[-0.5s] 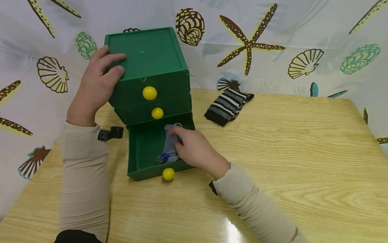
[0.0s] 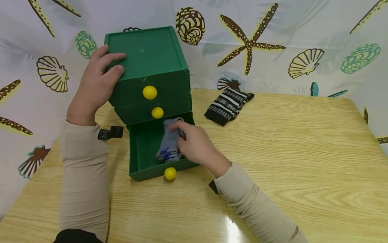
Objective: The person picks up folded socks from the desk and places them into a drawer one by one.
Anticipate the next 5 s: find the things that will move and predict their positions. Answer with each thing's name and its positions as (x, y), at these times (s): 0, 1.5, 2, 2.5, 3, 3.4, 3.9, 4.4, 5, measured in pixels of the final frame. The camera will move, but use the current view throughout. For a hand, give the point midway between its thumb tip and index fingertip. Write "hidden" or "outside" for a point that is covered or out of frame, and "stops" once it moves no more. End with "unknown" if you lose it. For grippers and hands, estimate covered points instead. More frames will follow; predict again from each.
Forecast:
green plastic drawer with yellow knob: (163, 153) (163, 153) (163, 153) (163, 153) (163, 153) (164, 153) (160, 148) (160, 145) (163, 140)
right hand: (166, 133) (161, 150) (159, 155) (159, 155) (158, 154) (162, 172) (158, 168) (158, 161) (160, 149)

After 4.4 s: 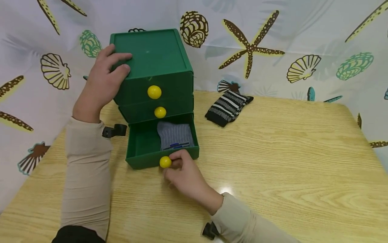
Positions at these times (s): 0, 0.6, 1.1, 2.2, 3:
green plastic drawer with yellow knob: (161, 144) (165, 140) (164, 136) (162, 130) (162, 125)
right hand: (159, 160) (162, 149) (161, 142) (162, 135) (161, 128)

